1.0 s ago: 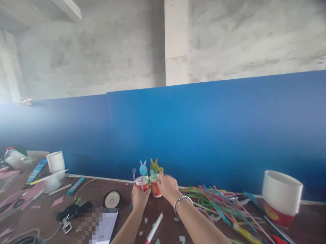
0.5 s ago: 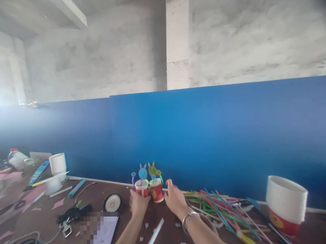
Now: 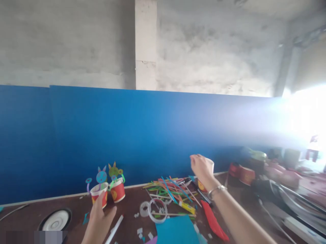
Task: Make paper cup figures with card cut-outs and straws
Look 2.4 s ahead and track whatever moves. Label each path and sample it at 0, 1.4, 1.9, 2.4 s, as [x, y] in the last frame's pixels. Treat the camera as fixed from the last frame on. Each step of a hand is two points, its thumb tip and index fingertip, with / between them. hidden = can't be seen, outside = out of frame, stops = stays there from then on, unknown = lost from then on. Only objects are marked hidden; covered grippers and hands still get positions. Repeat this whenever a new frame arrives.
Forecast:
plain red paper cup: hidden [168, 184] [124, 231] outside
right hand: [191, 158]/[188, 161] [182, 178]/[176, 178] [147, 231]/[141, 217] outside/[144, 231]

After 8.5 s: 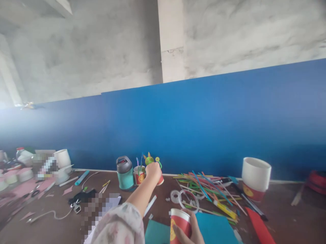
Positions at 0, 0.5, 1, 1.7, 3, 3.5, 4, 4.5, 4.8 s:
left hand: [160, 169]/[157, 167] [157, 168]/[154, 164] [154, 174]/[154, 168] [99, 238]/[105, 225] [116, 217]/[114, 206] [115, 220]/[114, 210] [119, 216]/[117, 206] [119, 219]/[116, 209] [120, 216]/[118, 204]

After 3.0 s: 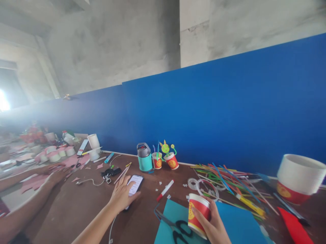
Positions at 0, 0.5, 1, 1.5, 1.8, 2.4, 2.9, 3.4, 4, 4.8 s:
plain red paper cup: [199, 215] [199, 215] [199, 215] [199, 215] [199, 215] [199, 215] [198, 215] [198, 215] [198, 210] [190, 198]
left hand: [138, 193]/[135, 184] [137, 195]/[135, 187] [141, 193]/[138, 184] [140, 194]/[137, 186] [141, 193]/[138, 183] [136, 196]/[134, 187] [135, 197]/[134, 188] [134, 201]/[133, 190] [170, 217]/[166, 186] [189, 189]/[191, 188]
right hand: [194, 204]/[200, 198] [194, 203]/[200, 198] [194, 203]/[200, 198] [194, 204]/[200, 198] [195, 204]/[200, 198] [194, 203]/[200, 198] [194, 204]/[200, 198] [194, 204]/[200, 198] [196, 202]/[201, 191] [249, 211]/[245, 218]

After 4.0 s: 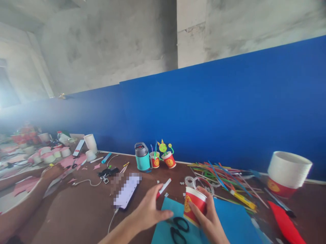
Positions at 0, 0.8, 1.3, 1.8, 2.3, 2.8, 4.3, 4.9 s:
plain red paper cup: [195, 206] [186, 195] [183, 190] [180, 185] [181, 187] [182, 189] [186, 191] [184, 189]
black-handled scissors: [176, 227] [176, 227] [175, 226] [202, 209] [204, 212] [208, 213] [206, 215] [205, 213]
left hand: [168, 214]/[163, 184] [186, 187]/[187, 186] unknown
right hand: [192, 198]/[197, 188] [242, 205]/[238, 212] [179, 227]/[178, 223] [206, 219]/[198, 205] [196, 216]/[200, 218] [207, 217]/[209, 220] [202, 218]/[203, 218] [202, 217]/[204, 219]

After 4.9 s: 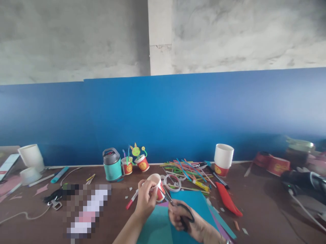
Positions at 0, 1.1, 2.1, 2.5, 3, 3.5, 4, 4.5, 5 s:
plain red paper cup: [157, 188] [157, 188] [160, 185] [149, 181] [150, 182] [150, 183] [149, 184] [151, 185] [162, 188]
black-handled scissors: [174, 204] [177, 202] [181, 198] [175, 205] [171, 216] [167, 228] stops
left hand: [156, 188]/[156, 192] [158, 190]/[159, 194] [162, 190]/[158, 181] [152, 179]/[141, 173] [150, 179]/[147, 172] [150, 179]/[146, 173] [149, 179]/[147, 174] [154, 180]/[148, 172] [168, 193]/[160, 173]
right hand: [172, 209]/[174, 211] [176, 198]/[176, 208] [185, 191]/[181, 204] [169, 211]/[168, 203] [182, 242]/[167, 222] [181, 202]/[177, 205] [182, 186]/[178, 187] [192, 183]/[187, 184] [190, 159]/[189, 162]

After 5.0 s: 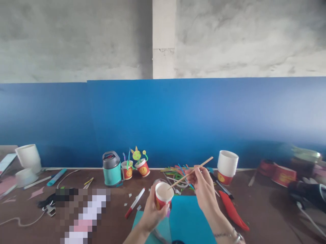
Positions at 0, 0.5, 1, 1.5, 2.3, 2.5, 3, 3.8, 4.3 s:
plain red paper cup: [164, 196] [173, 208] [177, 215] [176, 211] [139, 184] [145, 186] [161, 195] stops
pale orange straw: [190, 174] [183, 188] [181, 191] [179, 206] [170, 202] [184, 181] [166, 187] [169, 186] [168, 190]
left hand: [169, 202]/[161, 180] [175, 220]/[173, 191] [179, 232]/[178, 201] [179, 224]/[173, 197] [147, 182]/[139, 179] [152, 184]/[146, 178] [169, 201]/[166, 189] [170, 204]/[165, 190] [171, 205]/[165, 192]
right hand: [194, 167]/[193, 170] [181, 173]/[183, 178] [177, 178]/[179, 183] [175, 178]/[177, 189] [179, 209]/[178, 215] [179, 185]/[179, 191] [168, 201]/[163, 199] [170, 203]/[166, 201] [169, 204]/[170, 206]

